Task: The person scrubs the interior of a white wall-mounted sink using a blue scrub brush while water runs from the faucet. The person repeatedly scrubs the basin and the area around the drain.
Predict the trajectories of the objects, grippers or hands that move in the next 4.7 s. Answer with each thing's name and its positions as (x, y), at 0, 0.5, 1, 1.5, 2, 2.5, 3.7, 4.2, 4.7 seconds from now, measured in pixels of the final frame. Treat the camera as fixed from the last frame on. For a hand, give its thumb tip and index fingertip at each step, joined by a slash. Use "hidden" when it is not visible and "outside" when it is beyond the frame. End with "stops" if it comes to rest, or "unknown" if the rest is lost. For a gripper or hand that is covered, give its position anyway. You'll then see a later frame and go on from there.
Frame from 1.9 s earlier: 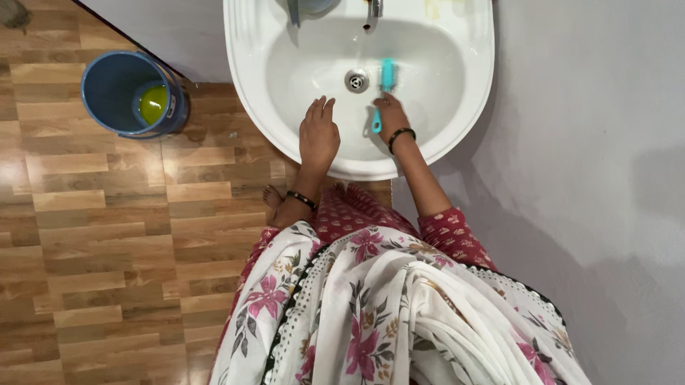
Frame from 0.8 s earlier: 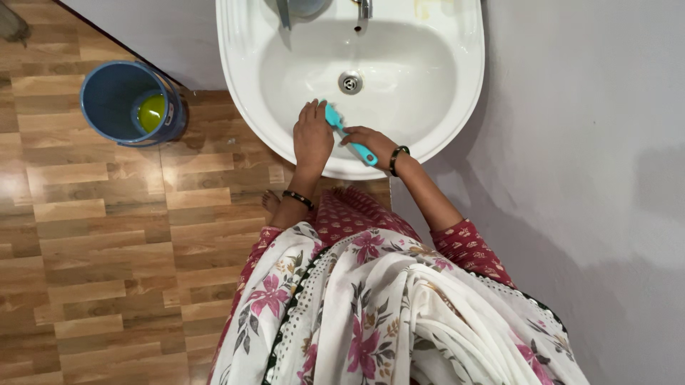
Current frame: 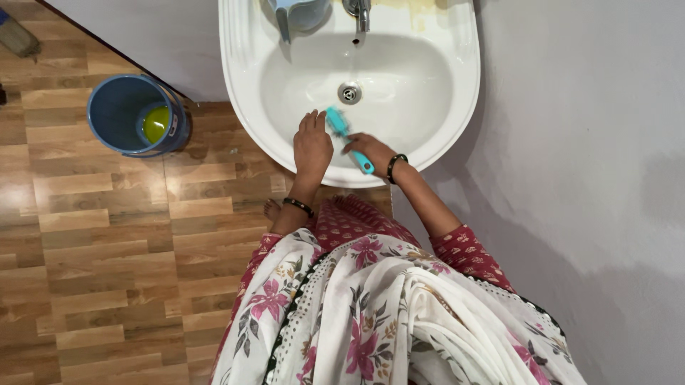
turquoise scrub brush: (350, 140) (351, 142) (370, 122) (393, 119) (372, 127) (346, 145) (352, 140) (349, 143) (369, 123)
right hand: (370, 164)/(348, 153) (360, 154)/(344, 149) (380, 149)/(364, 133) (393, 142)/(385, 125) (379, 150)/(364, 138) (366, 168)/(347, 158) (364, 158)/(349, 153) (357, 154)/(345, 151) (382, 147)/(364, 137)

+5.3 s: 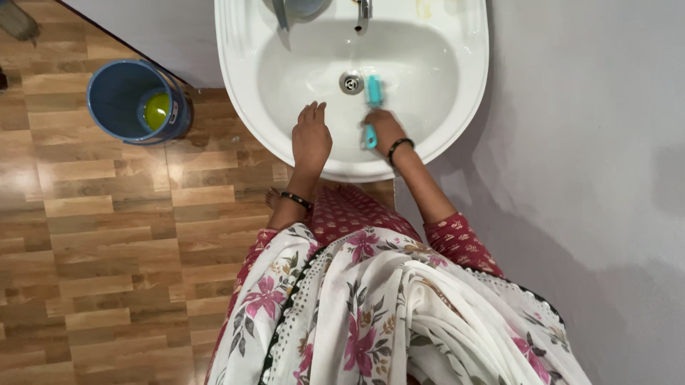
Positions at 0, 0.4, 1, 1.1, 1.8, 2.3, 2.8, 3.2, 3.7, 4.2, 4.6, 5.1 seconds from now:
turquoise scrub brush: (374, 111) (369, 102) (356, 132) (349, 140) (366, 123) (352, 134) (360, 126) (356, 131) (375, 114) (393, 103) (399, 102) (389, 95)
left hand: (319, 127)/(321, 104) (320, 127)/(323, 101) (317, 124)/(316, 92) (317, 125)/(315, 93) (310, 117)/(309, 88) (309, 117)/(308, 88) (311, 118)/(310, 89) (311, 119)/(312, 90) (311, 119)/(312, 90) (312, 119)/(313, 90) (318, 119)/(322, 96) (320, 128)/(315, 96)
right hand: (374, 134)/(364, 123) (368, 121)/(360, 109) (369, 152)/(354, 141) (358, 153)/(347, 146) (373, 148)/(360, 136) (364, 147)/(352, 141) (368, 139)/(358, 132) (371, 149)/(355, 139) (379, 136)/(369, 127) (389, 131)/(377, 117) (396, 131)/(384, 115) (388, 115)/(379, 98)

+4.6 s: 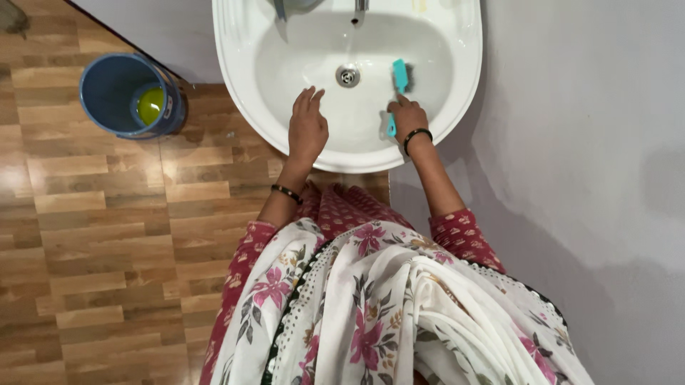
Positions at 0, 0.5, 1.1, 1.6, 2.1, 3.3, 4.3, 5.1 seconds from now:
turquoise scrub brush: (398, 98) (388, 92) (384, 110) (367, 129) (355, 134) (361, 127) (364, 118) (383, 101)
left hand: (318, 115)/(321, 91) (318, 123)/(314, 91) (322, 122)/(323, 86) (323, 121)/(324, 84) (325, 122)/(324, 86) (330, 124)/(344, 116) (333, 129)/(345, 118) (335, 134)/(348, 129)
right hand: (395, 128)/(383, 112) (387, 112)/(378, 95) (385, 135)/(374, 120) (373, 149)/(363, 139) (360, 145)/(352, 142) (372, 149)/(360, 138) (374, 134)/(362, 126) (389, 129)/(376, 111)

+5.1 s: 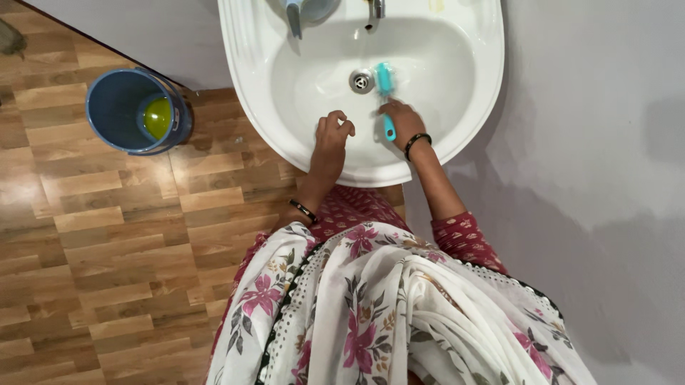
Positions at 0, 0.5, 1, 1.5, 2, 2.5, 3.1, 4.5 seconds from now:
turquoise scrub brush: (386, 102) (367, 114) (388, 112) (405, 107) (394, 107) (370, 123) (363, 131) (392, 97)
left hand: (340, 139)/(352, 133) (337, 132)/(349, 125) (337, 121)/(341, 107) (335, 121)/(341, 106) (334, 125)/(337, 104) (322, 130)/(319, 101) (317, 129)/(312, 104) (319, 127)/(315, 98)
right hand: (394, 130)/(380, 112) (374, 128)/(363, 123) (391, 137)/(380, 125) (402, 135)/(393, 121) (397, 134)/(386, 120) (379, 146)/(365, 133) (371, 147)/(361, 140) (395, 122)/(385, 111)

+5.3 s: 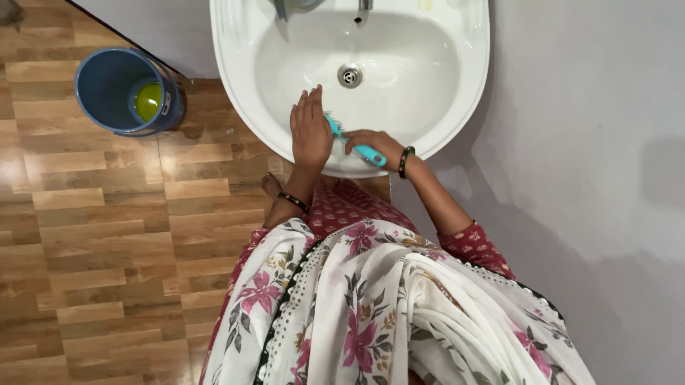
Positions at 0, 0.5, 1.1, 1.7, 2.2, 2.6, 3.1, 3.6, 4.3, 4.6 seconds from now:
turquoise scrub brush: (351, 142) (370, 120) (393, 116) (353, 137) (354, 133) (350, 141) (321, 114) (349, 141) (382, 112) (394, 108)
right hand: (365, 154)/(353, 150) (380, 141)/(369, 131) (395, 142)/(386, 129) (366, 149)/(354, 144) (363, 142)/(353, 139) (361, 148)/(348, 143) (337, 135)/(323, 121) (367, 160)/(348, 149) (385, 137)/(374, 125) (388, 136)/(378, 122)

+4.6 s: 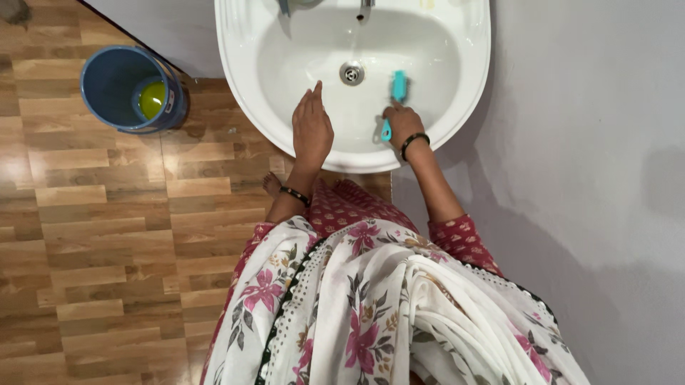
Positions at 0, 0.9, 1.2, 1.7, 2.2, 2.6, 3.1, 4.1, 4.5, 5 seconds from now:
turquoise scrub brush: (395, 106) (404, 105) (387, 110) (403, 95) (391, 103) (397, 98) (376, 109) (350, 134) (354, 127) (357, 128)
left hand: (321, 112)/(318, 83) (325, 110)/(316, 83) (324, 111)/(315, 83) (327, 111)/(317, 84) (329, 114)/(320, 86) (329, 115)/(321, 88) (330, 118)/(322, 91) (335, 112)/(323, 91) (333, 109)/(322, 88) (333, 107)/(321, 87)
right hand: (389, 134)/(379, 120) (393, 122)/(392, 117) (386, 126)/(382, 122) (405, 121)/(399, 111) (389, 123)/(381, 110) (396, 122)/(383, 109) (380, 135)/(366, 121) (362, 147)/(347, 141) (374, 149)/(354, 137) (362, 137)/(354, 136)

